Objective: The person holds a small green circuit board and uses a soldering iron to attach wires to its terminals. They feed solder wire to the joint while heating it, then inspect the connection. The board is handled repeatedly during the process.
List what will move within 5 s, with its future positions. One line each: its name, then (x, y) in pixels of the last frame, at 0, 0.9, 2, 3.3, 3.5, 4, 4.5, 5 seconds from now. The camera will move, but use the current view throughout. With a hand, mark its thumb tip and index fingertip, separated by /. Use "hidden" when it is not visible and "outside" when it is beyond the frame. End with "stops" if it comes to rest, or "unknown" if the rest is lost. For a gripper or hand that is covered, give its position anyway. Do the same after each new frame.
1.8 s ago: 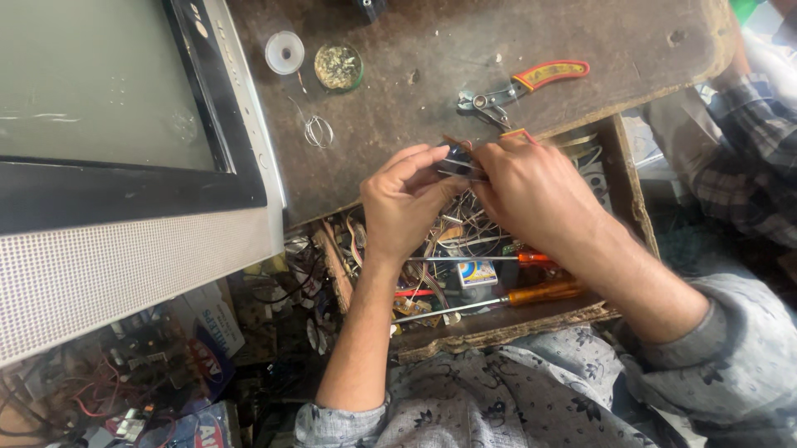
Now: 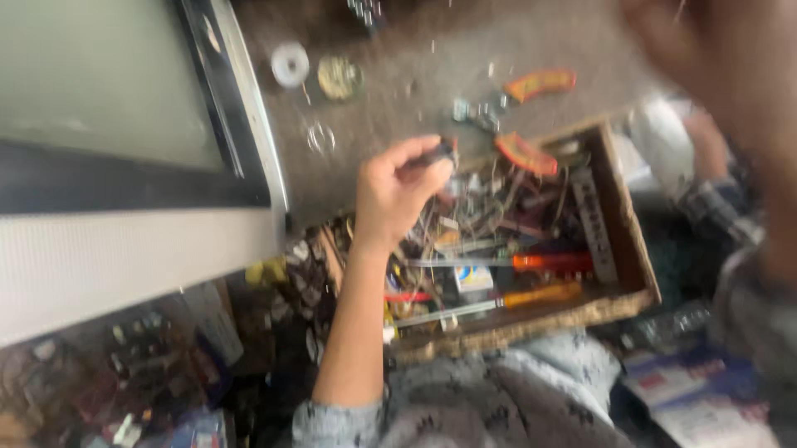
small green circuit board with black sockets: (438, 154) (438, 121) (400, 35) (477, 108) (480, 110) (466, 107) (456, 95) (454, 88)
metal tweezers: hidden (469, 143) (428, 50) (544, 148) (528, 156) (512, 126) (499, 104) (495, 86)
left hand: (452, 165)/(448, 141) (433, 128)/(431, 105) (410, 48)/(397, 22) (468, 119)/(470, 99) (472, 125)/(471, 103) (472, 122)/(453, 96) (475, 112)/(440, 84) (468, 95)/(444, 76)

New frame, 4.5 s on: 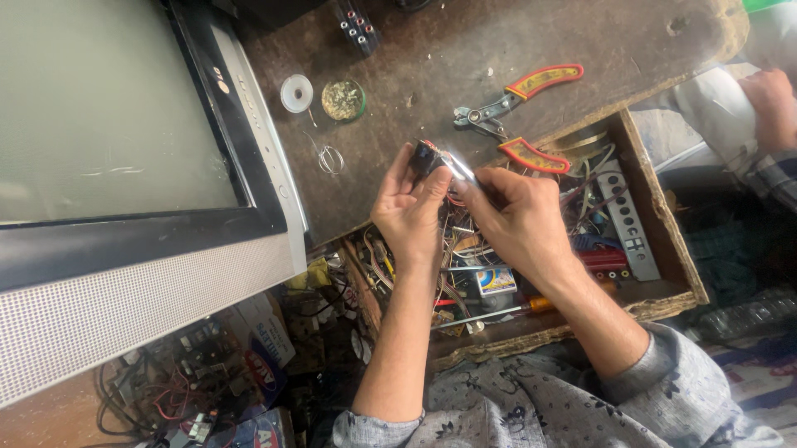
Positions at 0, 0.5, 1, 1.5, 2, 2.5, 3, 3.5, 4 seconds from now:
small green circuit board with black sockets: (427, 158) (425, 151) (428, 155) (458, 176) (480, 206) (477, 205) (474, 200) (475, 207) (479, 212)
metal tweezers: (463, 173) (456, 158) (449, 154) (482, 185) (514, 217) (505, 214) (508, 212) (511, 209) (514, 207)
left hand: (445, 175)/(413, 146) (437, 160)/(416, 137) (447, 167)/(427, 142) (467, 194)/(454, 161) (471, 232)/(461, 213) (463, 227)/(457, 218) (453, 214)/(449, 204) (442, 215)/(443, 211) (424, 228)/(423, 246)
right hand: (463, 187)/(471, 183) (459, 166)/(463, 152) (458, 162)/(465, 153) (576, 194)/(587, 170) (477, 243)/(481, 173) (465, 236)/(475, 176) (472, 224)/(483, 166) (472, 230)/(489, 176) (493, 235)/(464, 192)

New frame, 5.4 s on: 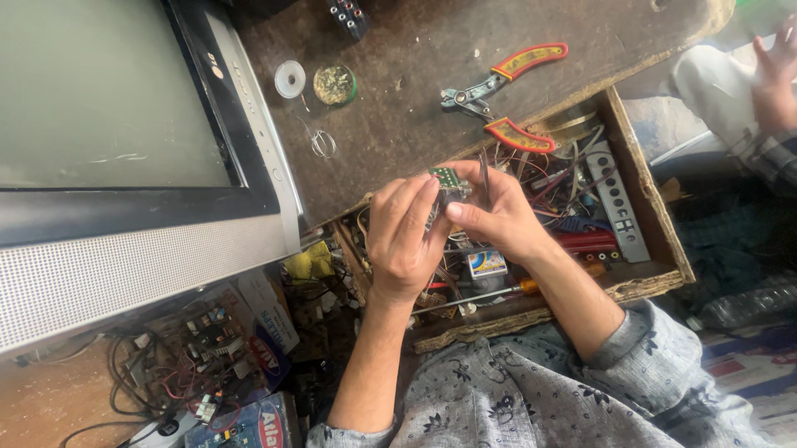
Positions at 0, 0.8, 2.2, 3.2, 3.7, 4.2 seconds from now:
small green circuit board with black sockets: (447, 184) (454, 169) (443, 154) (420, 124) (409, 146) (375, 154)
metal tweezers: (484, 178) (492, 163) (507, 156) hidden hidden hidden
wooden tool drawer: (516, 233) (516, 233) (516, 233) (516, 233) (505, 244) (446, 209)
left hand: (453, 203)/(433, 179) (451, 182)/(441, 161) (436, 178)/(420, 146) (421, 143)/(395, 117) (401, 161)/(378, 142) (375, 172)/(347, 158)
right hand: (451, 212)/(442, 173) (453, 190)/(445, 160) (456, 172)/(458, 147) (491, 258)/(492, 215) (542, 334)/(539, 305) (483, 255)/(475, 227)

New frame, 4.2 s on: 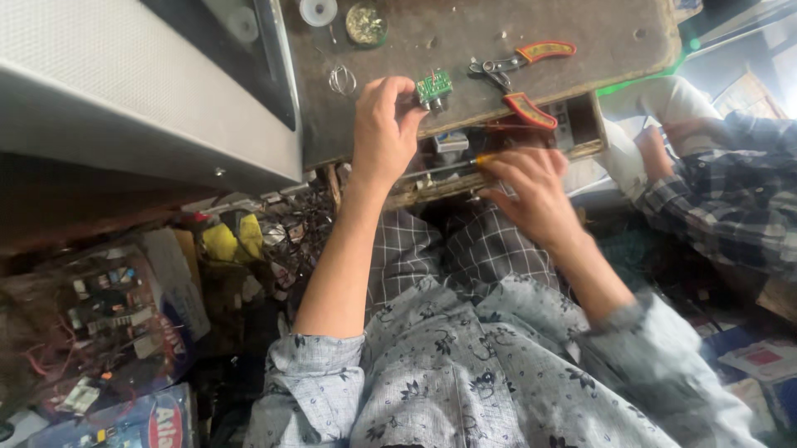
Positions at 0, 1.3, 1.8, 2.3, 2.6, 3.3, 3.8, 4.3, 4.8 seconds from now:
small green circuit board with black sockets: (433, 90) (425, 100) (427, 93) (405, 156) (348, 230) (351, 198) (462, 59) stops
wooden tool drawer: (471, 156) (454, 157) (454, 157) (454, 157) (454, 157) (455, 157) (457, 173) stops
red and yellow wire cutters: (519, 80) (519, 80) (519, 80) (519, 80) (506, 81) outside stops
left hand: (424, 108)/(410, 86) (426, 107)/(411, 88) (424, 104)/(410, 85) (394, 172)/(381, 154) (341, 240)/(330, 228) (343, 215)/(329, 202) (438, 87)/(434, 62) (443, 77)/(441, 52) (448, 77)/(441, 49)
right hand: (496, 198)/(500, 170) (742, 300)/(793, 274) (749, 285)/outside (701, 237)/(783, 182) (516, 123)/(514, 84) (470, 192)/(473, 165) (474, 231)/(480, 205) (521, 76)/(529, 73) (511, 164)/(538, 198)

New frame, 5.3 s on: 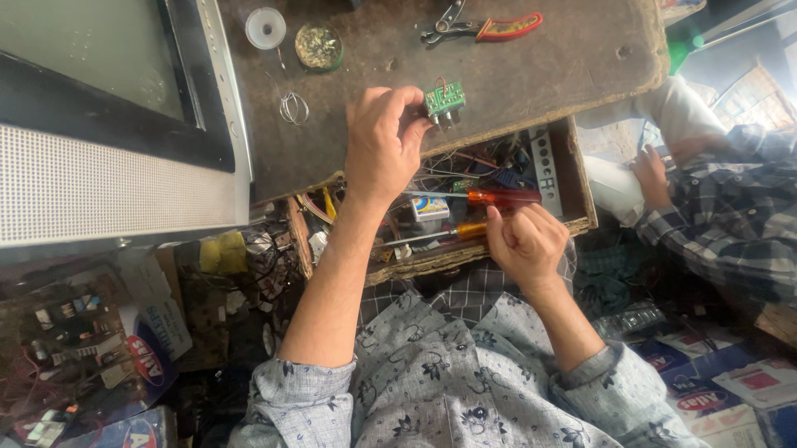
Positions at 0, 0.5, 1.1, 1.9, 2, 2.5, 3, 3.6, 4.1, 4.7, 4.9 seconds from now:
small green circuit board with black sockets: (445, 100) (446, 101) (448, 114) (449, 115) (450, 116) (449, 116) (449, 119) (446, 116) (444, 114) (457, 115) (458, 117)
left hand: (429, 121)/(420, 98) (425, 119)/(422, 95) (420, 122)/(425, 108) (423, 131)/(424, 106) (424, 130)/(424, 107) (422, 134)/(422, 111) (422, 135)/(421, 113) (421, 133)/(420, 112) (422, 132)/(419, 110) (434, 131)/(432, 110) (433, 134)/(432, 111)
right hand: (493, 205)/(521, 242) (493, 203)/(522, 240) (485, 124)/(487, 114) (501, 113)/(501, 112) (513, 147)/(514, 144) (504, 199)/(517, 205) (504, 198)/(517, 208) (503, 195)/(518, 206) (506, 196)/(520, 207) (520, 124)/(516, 120) (485, 77)/(489, 99)

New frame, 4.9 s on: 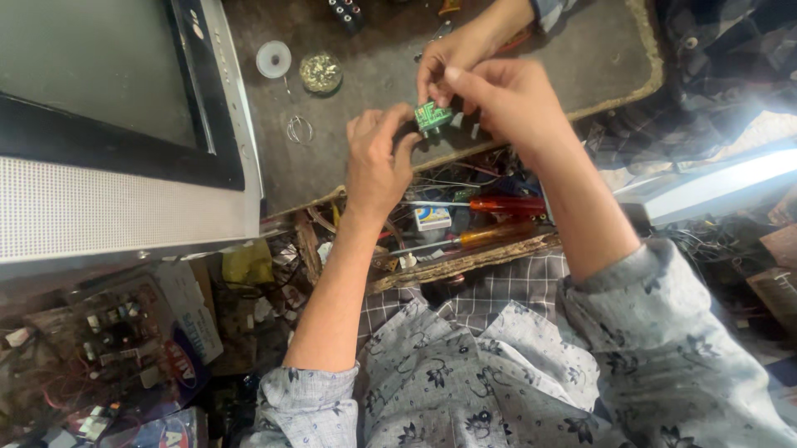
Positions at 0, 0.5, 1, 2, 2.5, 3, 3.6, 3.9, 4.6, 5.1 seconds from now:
wooden tool drawer: (448, 218) (448, 218) (448, 218) (448, 218) (448, 218) (448, 218) (448, 218) (450, 211) (422, 186) hidden
white solder wire spool: (273, 59) (273, 59) (273, 59) (273, 59) (273, 59) (275, 58) (278, 58) (304, 224) (306, 298) (300, 112)
left hand: (415, 135)/(410, 113) (419, 142)/(417, 117) (420, 144)/(419, 120) (412, 146)/(409, 120) (408, 145)/(404, 120) (254, 30)/(243, 12) (277, 63)/(268, 54) (313, 216)/(304, 211) (319, 292)/(310, 285) (304, 101)/(286, 99)
right hand: (460, 76)/(468, 98) (461, 76)/(467, 92) (503, 102)/(503, 107) (451, 112)/(451, 113) (447, 113)/(447, 116) (453, 104)/(458, 113) (493, 270)/(494, 268) (472, 247)/(477, 246) (401, 182)/(414, 188) (575, 301)/(561, 289)

